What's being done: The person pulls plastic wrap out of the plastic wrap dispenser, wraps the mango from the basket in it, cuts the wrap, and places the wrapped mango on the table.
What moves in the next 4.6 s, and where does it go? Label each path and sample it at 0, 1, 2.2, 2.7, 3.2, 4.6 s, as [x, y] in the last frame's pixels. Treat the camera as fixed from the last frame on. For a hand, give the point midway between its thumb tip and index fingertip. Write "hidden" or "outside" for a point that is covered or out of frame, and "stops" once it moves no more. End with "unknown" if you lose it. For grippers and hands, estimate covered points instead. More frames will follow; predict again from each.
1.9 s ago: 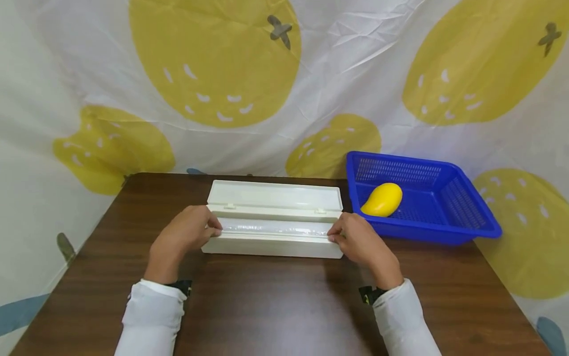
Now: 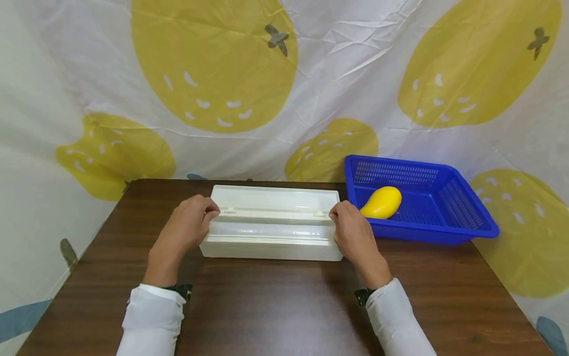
clear plastic wrap sheet: [274, 222] [276, 216] [275, 211] [276, 204] [274, 200] [274, 185]
left hand: [218, 211] [213, 201] [204, 193] [200, 184] [195, 175] [171, 147]
right hand: [325, 213] [333, 202] [344, 193] [348, 182] [353, 171] [371, 142]

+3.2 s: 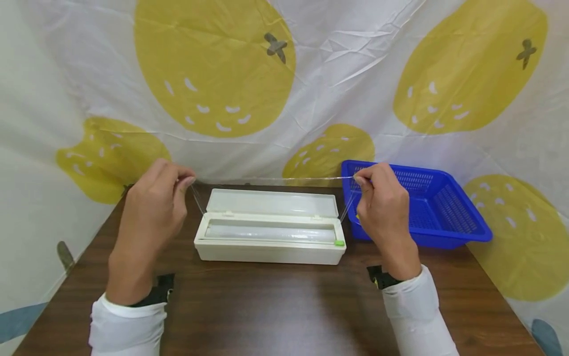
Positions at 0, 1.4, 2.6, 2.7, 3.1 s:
clear plastic wrap sheet: [272, 203] [273, 187] [279, 182] [279, 182] [278, 217]
left hand: [195, 177] [173, 150] [155, 133] [153, 134] [159, 227]
right hand: [349, 175] [367, 147] [393, 133] [394, 134] [394, 219]

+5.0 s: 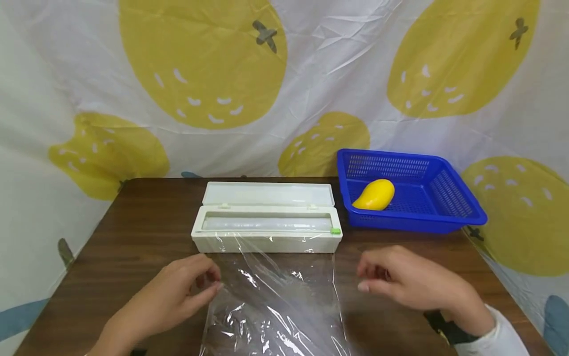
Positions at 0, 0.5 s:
left hand: [221, 280] [234, 267]
right hand: [349, 278] [363, 171]

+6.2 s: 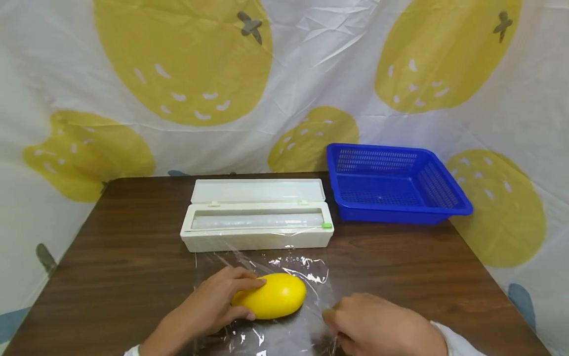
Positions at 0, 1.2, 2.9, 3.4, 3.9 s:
right hand: [332, 326] [268, 271] stops

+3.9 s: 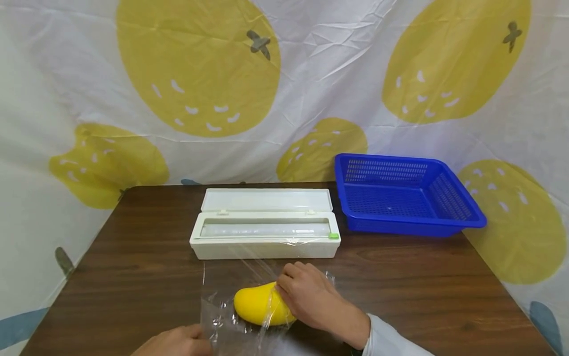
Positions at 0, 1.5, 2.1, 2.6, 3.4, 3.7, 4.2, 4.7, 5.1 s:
clear plastic wrap sheet: [265, 304] [269, 292] [270, 293] [269, 294] [270, 294] [271, 293] [272, 290] stops

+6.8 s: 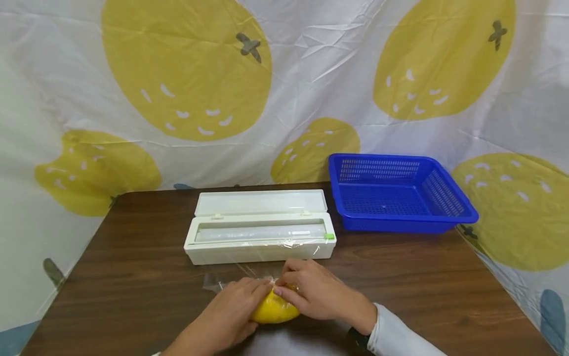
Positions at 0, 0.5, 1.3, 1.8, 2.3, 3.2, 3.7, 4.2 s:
yellow mango: [271, 305] [270, 296] [270, 282] [272, 275] [273, 274] [271, 276] [270, 271] [269, 270]
clear plastic wrap sheet: [269, 285] [270, 283] [268, 272] [271, 267] [272, 267] [270, 267] [269, 263] [268, 263]
left hand: [264, 295] [264, 287] [266, 274] [266, 264] [266, 268] [261, 269] [266, 266] [263, 264]
right hand: [273, 282] [267, 283] [273, 277] [273, 267] [271, 263] [272, 263] [276, 271] [278, 264]

